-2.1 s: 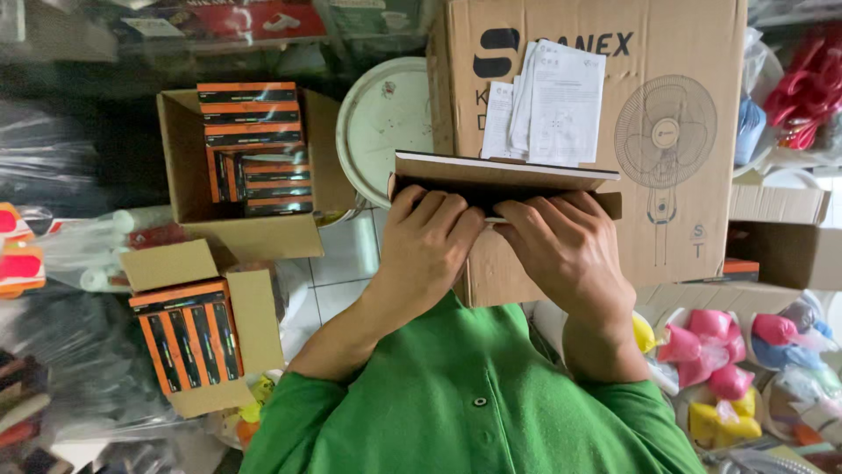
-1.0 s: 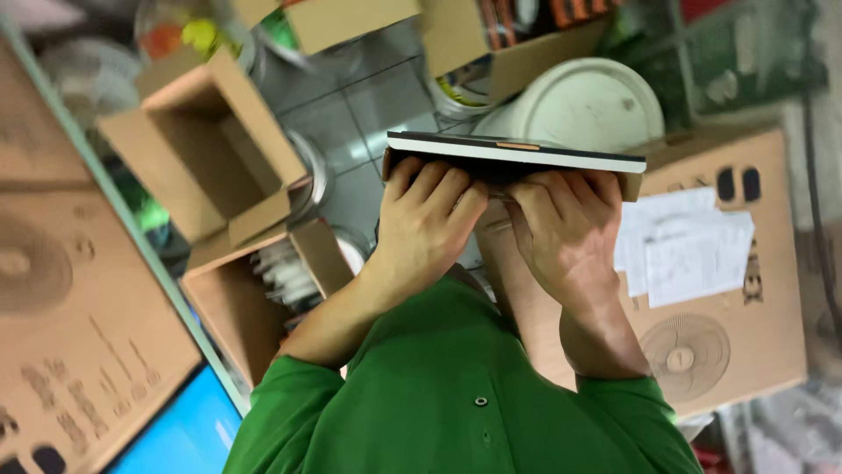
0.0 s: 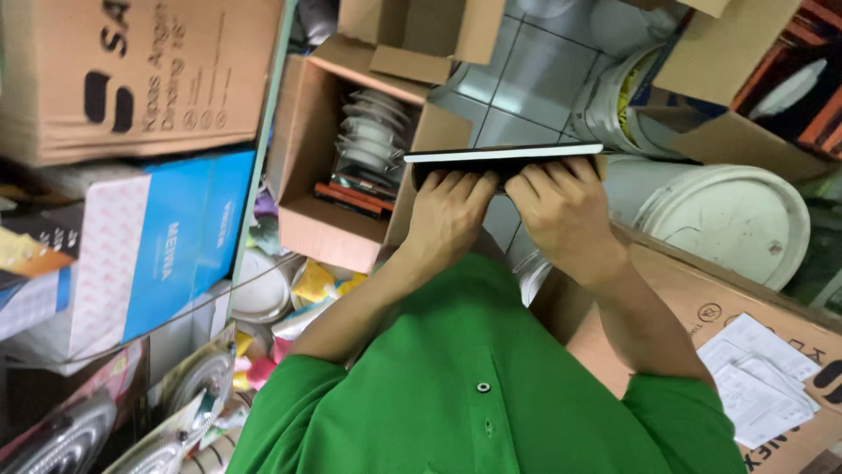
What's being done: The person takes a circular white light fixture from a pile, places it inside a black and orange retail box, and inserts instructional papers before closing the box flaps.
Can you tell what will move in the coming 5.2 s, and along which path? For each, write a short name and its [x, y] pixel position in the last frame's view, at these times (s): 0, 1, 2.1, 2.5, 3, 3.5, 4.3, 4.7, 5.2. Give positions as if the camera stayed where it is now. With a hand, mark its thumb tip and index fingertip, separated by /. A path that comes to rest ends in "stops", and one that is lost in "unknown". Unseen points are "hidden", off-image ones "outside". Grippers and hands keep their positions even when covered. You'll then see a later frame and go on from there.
black and orange retail box: [504, 167] [304, 184] [300, 172] [298, 170] [281, 169] [275, 158] [422, 144] [429, 148] [429, 147]
round white light fixture: [364, 153] [364, 153] [370, 152] [369, 152] [355, 143] [410, 100] [385, 153] [380, 156] [387, 140]
left hand: [482, 195]/[491, 171] [320, 199]/[312, 189] [319, 191]/[307, 176] [315, 191]/[308, 175] [299, 190]/[291, 176] [291, 179]/[288, 174] [409, 163]/[413, 156] [413, 162]/[414, 148] [422, 163]/[416, 148]
right hand: [520, 190]/[522, 192] [392, 171]/[380, 159] [381, 184]/[388, 176] [379, 175]/[379, 167] [376, 144]/[371, 138] [455, 69]/[447, 56] [435, 110]/[430, 103] [415, 112]/[409, 107] [413, 99]/[406, 93]

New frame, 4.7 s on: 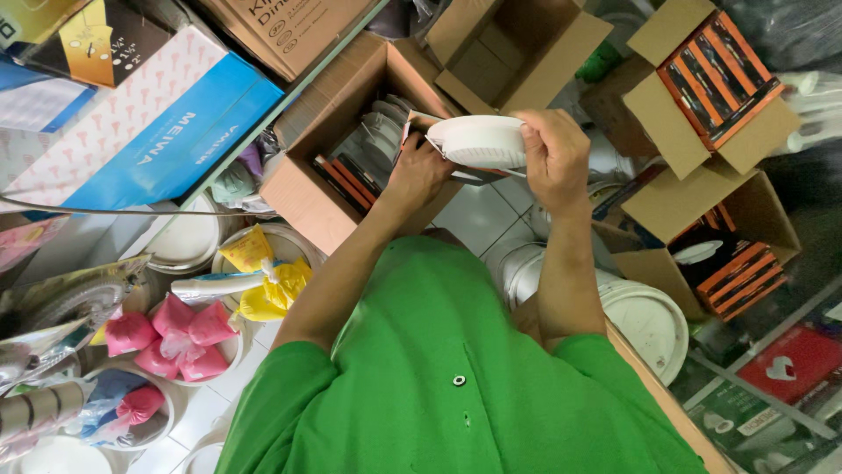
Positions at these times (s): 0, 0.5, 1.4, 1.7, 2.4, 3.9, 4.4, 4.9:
black and orange retail box: [463, 165] [467, 164] [465, 161] [468, 163] [462, 159] [465, 149] stops
round white light fixture: [480, 141] [481, 133] [483, 135] [484, 137] [459, 138] [466, 145] [454, 148] [454, 145]
right hand: [523, 122]/[518, 116] [516, 112]/[510, 105] [519, 124]/[518, 115] [523, 125]/[521, 118] [470, 129]/[475, 126] [489, 152]/[482, 131] [463, 147]/[468, 138] [477, 146]/[482, 140]

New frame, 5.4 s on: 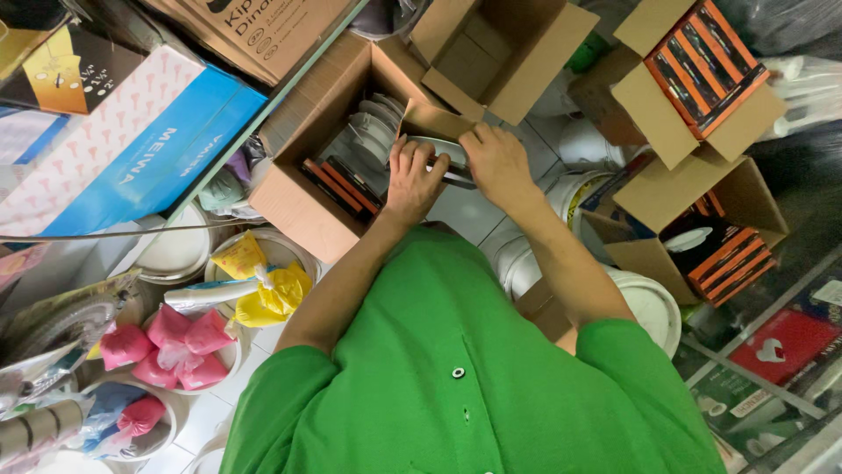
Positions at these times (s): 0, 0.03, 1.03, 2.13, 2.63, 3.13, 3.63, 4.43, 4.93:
left hand: [443, 177]/[447, 158] [443, 177]/[447, 157] [444, 168]/[439, 150] [390, 136]/[396, 130] [392, 129]/[394, 120] [393, 127]/[396, 115] [393, 124]/[394, 114] [403, 122]/[401, 112] [403, 119]/[399, 111]
right hand: [471, 155]/[466, 145] [468, 153]/[461, 144] [522, 147]/[526, 120] [500, 148]/[487, 142] [494, 144]/[502, 124] [481, 146]/[494, 125] [493, 131]/[493, 120] [485, 134]/[499, 114] [458, 150]/[469, 133]

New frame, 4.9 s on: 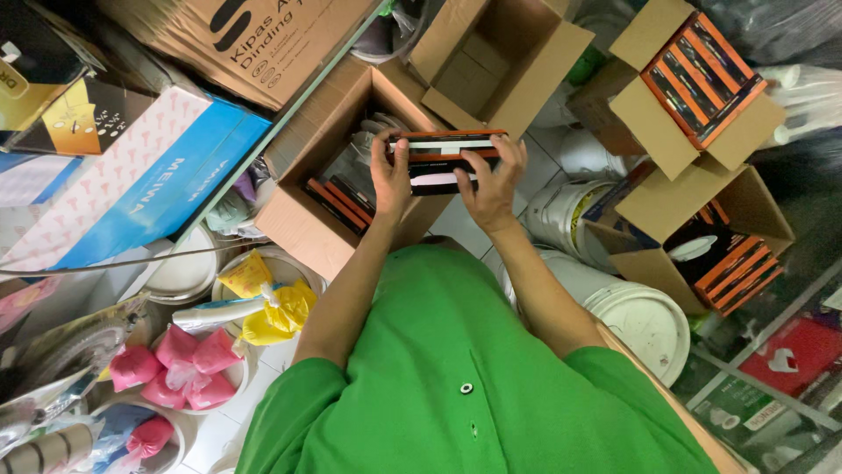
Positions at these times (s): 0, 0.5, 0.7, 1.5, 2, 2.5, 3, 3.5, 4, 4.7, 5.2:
left hand: [403, 142]/[400, 133] [405, 143]/[402, 136] [405, 144]/[400, 135] [409, 143]/[397, 135] [404, 144]/[394, 135] [418, 150]/[408, 137] [424, 153]/[416, 138] [433, 153]/[421, 130] [431, 159]/[427, 140] stops
right hand: [458, 171]/[468, 154] [456, 166]/[468, 145] [458, 165]/[468, 148] [452, 161]/[463, 141] [451, 165]/[455, 156] [461, 159]/[464, 149] [465, 165]/[472, 159] [475, 167]/[476, 146] [473, 175]/[480, 156] [463, 179]/[471, 168] [466, 186]/[462, 153]

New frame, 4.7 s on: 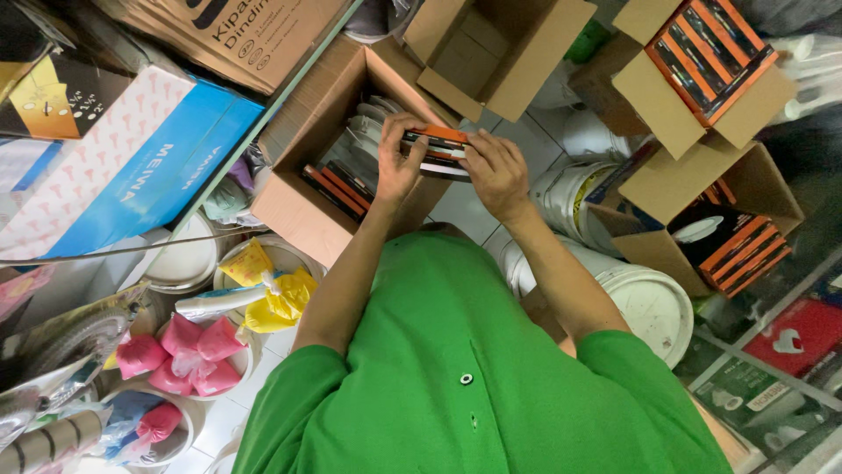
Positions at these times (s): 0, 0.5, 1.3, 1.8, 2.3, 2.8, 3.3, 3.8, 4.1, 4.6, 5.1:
black and orange retail box: [445, 151] [446, 153] [441, 128] [439, 132] [446, 142] [455, 154] [458, 152] [455, 152] [453, 148] [449, 143] [447, 141]
left hand: [422, 139]/[421, 128] [426, 137]/[423, 125] [454, 151]/[418, 123] [432, 131]/[402, 88] [441, 134]/[432, 99] [437, 133]/[431, 99] [447, 154]/[425, 126] [459, 166]/[451, 162] [454, 162]/[449, 164] [458, 160]/[453, 162] [458, 161]/[451, 155]
right hand: [461, 161]/[468, 149] [464, 168]/[459, 134] [465, 150]/[473, 124] [458, 159]/[463, 123] [449, 141]/[456, 107] [456, 149]/[449, 120] [459, 146]/[468, 101] [459, 147]/[461, 111] [454, 142]/[459, 111] [455, 140]/[462, 119] [459, 137]/[471, 103]

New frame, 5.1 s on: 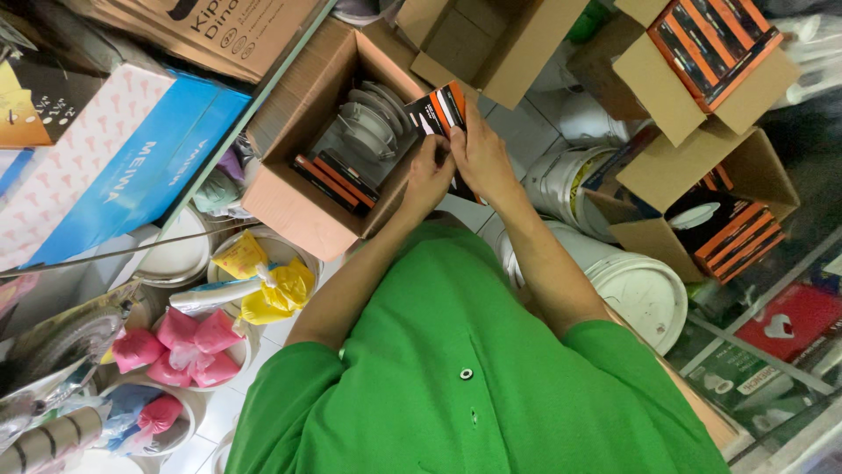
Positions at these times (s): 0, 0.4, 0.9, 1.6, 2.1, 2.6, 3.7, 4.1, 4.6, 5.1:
left hand: [455, 153]/[448, 147] [457, 155]/[438, 135] [440, 148]/[419, 93] [421, 112]/[423, 86] [425, 110]/[416, 80] [445, 154]/[443, 161] [452, 157]/[440, 161] [444, 151]/[440, 158] [444, 154]/[437, 159] [447, 166]/[441, 166]
right hand: [456, 129]/[469, 94] [453, 135]/[465, 104] [449, 135]/[451, 87] [441, 133]/[434, 95] [443, 131]/[449, 93] [444, 132]/[450, 89] [449, 129]/[451, 94] [455, 129]/[459, 99] [451, 133]/[458, 101] [461, 185]/[464, 118]

